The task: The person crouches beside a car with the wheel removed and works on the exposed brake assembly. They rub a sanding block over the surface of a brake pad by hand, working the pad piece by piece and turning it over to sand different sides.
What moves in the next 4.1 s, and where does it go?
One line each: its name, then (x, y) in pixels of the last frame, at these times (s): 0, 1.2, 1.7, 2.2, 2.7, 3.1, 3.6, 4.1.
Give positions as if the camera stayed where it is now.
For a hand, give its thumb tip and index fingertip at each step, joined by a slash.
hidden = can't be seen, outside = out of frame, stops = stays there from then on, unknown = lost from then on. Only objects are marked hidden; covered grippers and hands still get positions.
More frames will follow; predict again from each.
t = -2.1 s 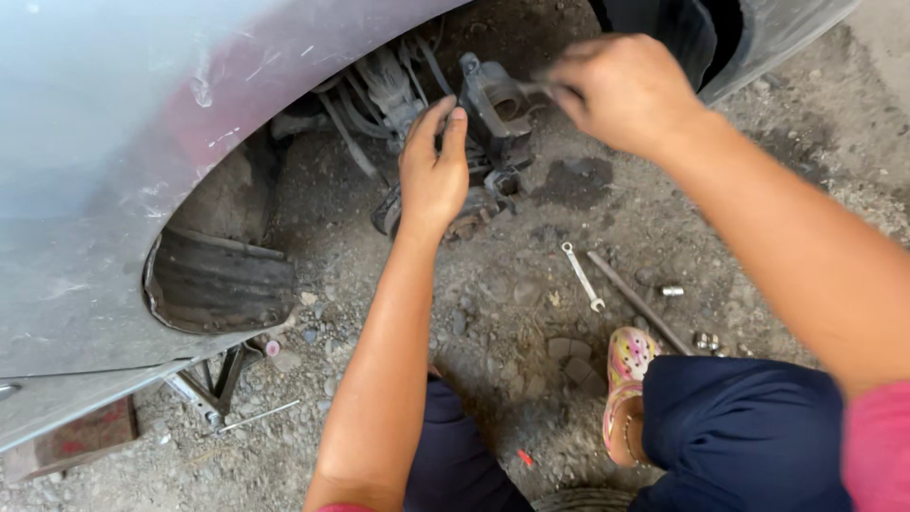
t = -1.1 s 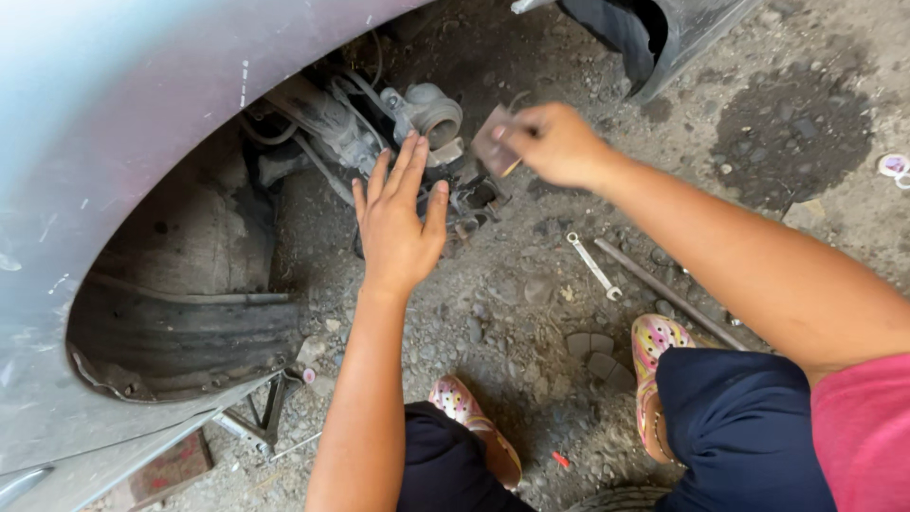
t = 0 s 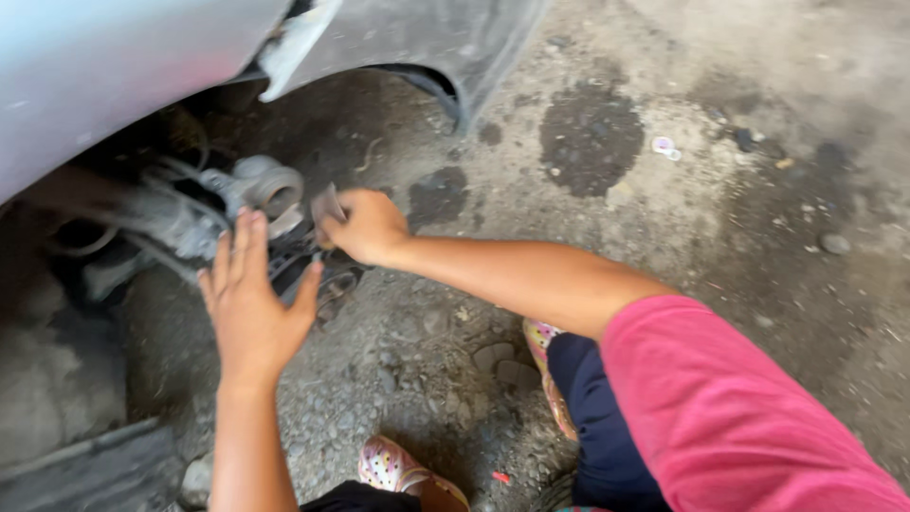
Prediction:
folded brown sandpaper: (327, 210) (326, 229) (325, 227) (341, 184) (330, 220) (337, 171) (348, 174) (372, 199)
right hand: (327, 210)/(332, 211) (325, 246)/(334, 245) (328, 238)/(330, 240) (337, 204)/(341, 217) (325, 213)/(326, 216) (328, 193)/(333, 202) (348, 192)/(365, 194) (366, 200)/(324, 201)

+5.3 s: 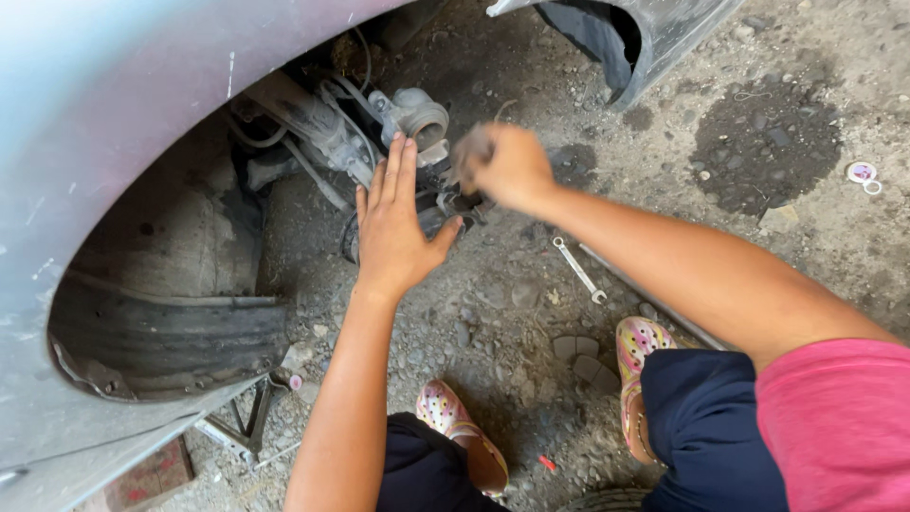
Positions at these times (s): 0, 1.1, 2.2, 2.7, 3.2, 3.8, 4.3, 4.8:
folded brown sandpaper: (471, 154) (466, 160) (504, 152) (499, 160) (490, 184) (497, 168) (489, 177) (478, 165)
left hand: (457, 225)/(406, 139) (459, 230)/(404, 141) (459, 229)/(405, 140) (460, 229)/(406, 143) (459, 232)/(407, 146) (460, 232)/(410, 146) (460, 233)/(410, 146) (496, 236)/(471, 150)
right hand: (470, 151)/(471, 148) (462, 151)/(462, 146) (502, 156)/(499, 152) (492, 165)/(501, 165) (490, 187)/(488, 178) (491, 184)/(490, 176) (484, 185)/(481, 181) (481, 174)/(481, 168)

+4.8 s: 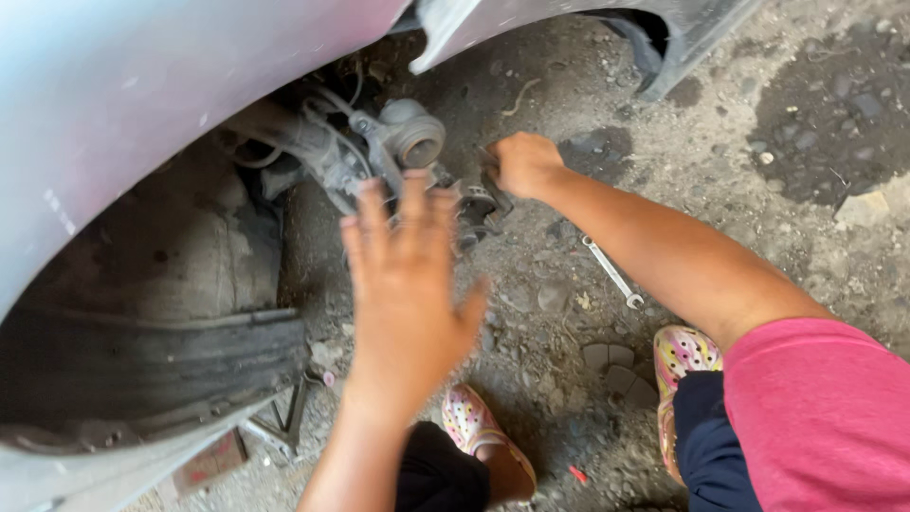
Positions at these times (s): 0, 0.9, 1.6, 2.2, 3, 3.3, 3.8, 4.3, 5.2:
folded brown sandpaper: (489, 162) (506, 189) (502, 181) (495, 178) (503, 175) (494, 170) (490, 178) (506, 168) (526, 175)
left hand: (487, 277)/(449, 182) (441, 263)/(389, 192) (450, 265)/(410, 183) (454, 268)/(409, 182) stops
right hand: (493, 173)/(493, 165) (502, 195)/(498, 187) (499, 186)/(490, 180) (498, 187)/(500, 189) (502, 178)/(511, 172) (487, 174)/(488, 175) (486, 182)/(493, 181) (508, 179)/(517, 172) (532, 187)/(529, 180)

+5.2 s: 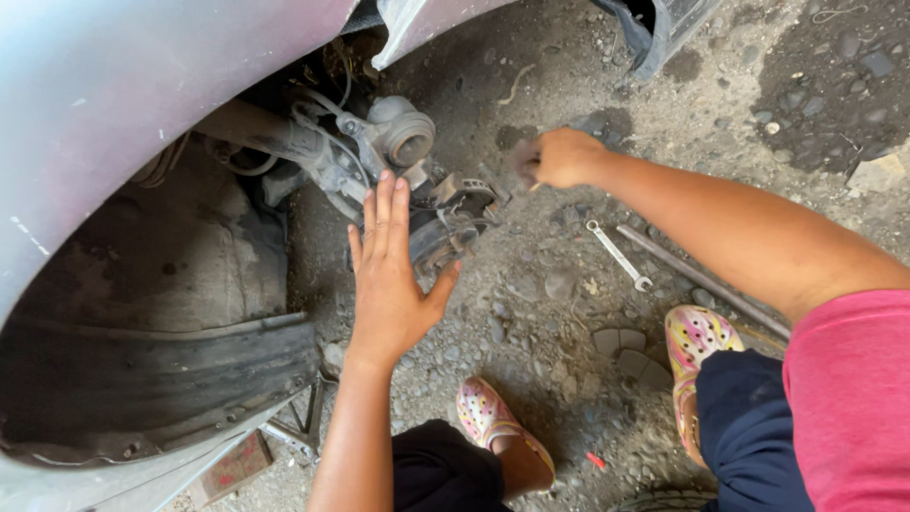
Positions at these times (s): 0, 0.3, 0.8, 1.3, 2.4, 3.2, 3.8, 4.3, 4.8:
folded brown sandpaper: (523, 162) (474, 163) (488, 166) (506, 164) (518, 160) (498, 168) (518, 160) (524, 220) (516, 211)
right hand: (530, 175)/(526, 167) (474, 170)/(472, 177) (494, 175)/(488, 171) (521, 180)/(516, 176) (529, 170)/(529, 163) (504, 178)/(502, 172) (523, 171)/(526, 160) (535, 226)/(533, 217) (515, 216)/(515, 208)

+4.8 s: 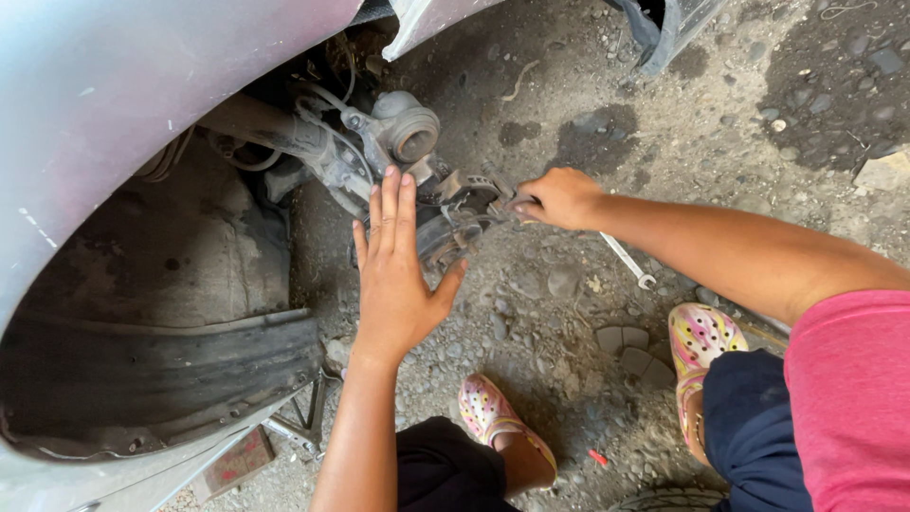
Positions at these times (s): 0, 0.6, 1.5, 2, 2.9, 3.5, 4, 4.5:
folded brown sandpaper: (520, 208) (548, 198) (525, 197) (521, 212) (532, 201) (522, 214) (521, 207) (531, 210)
right hand: (519, 212)/(519, 204) (546, 195)/(544, 191) (518, 205)/(521, 201) (516, 208)/(512, 201) (530, 196)/(523, 188) (513, 210)/(513, 202) (519, 206)/(516, 201) (526, 210)/(523, 200)

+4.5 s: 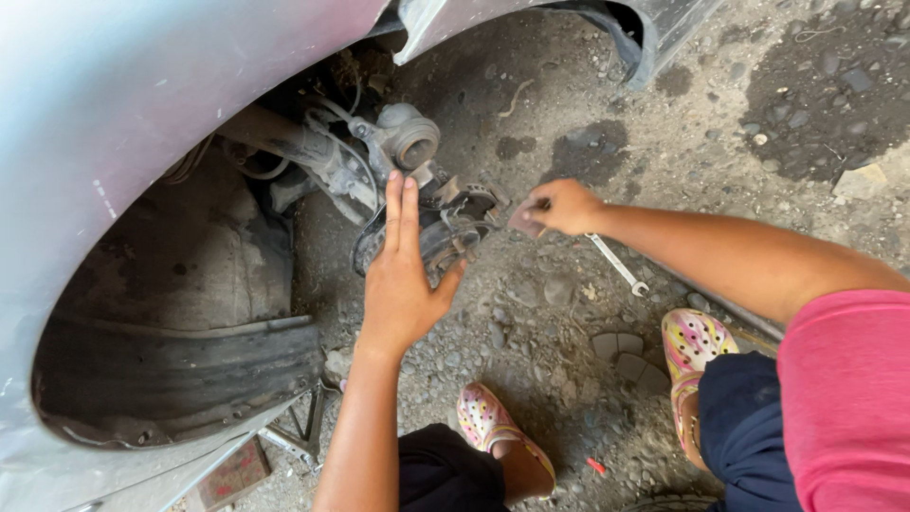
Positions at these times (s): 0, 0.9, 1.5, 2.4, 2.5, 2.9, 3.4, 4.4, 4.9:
folded brown sandpaper: (528, 218) (516, 211) (531, 204) (525, 218) (516, 219) (531, 216) (552, 175) (515, 218) (511, 212)
right hand: (523, 218)/(520, 209) (516, 211)/(512, 206) (526, 198)/(525, 198) (517, 222)/(520, 218) (504, 214)/(504, 209) (523, 217)/(523, 208) (536, 175)/(535, 174) (507, 212)/(505, 208) (513, 213)/(510, 212)

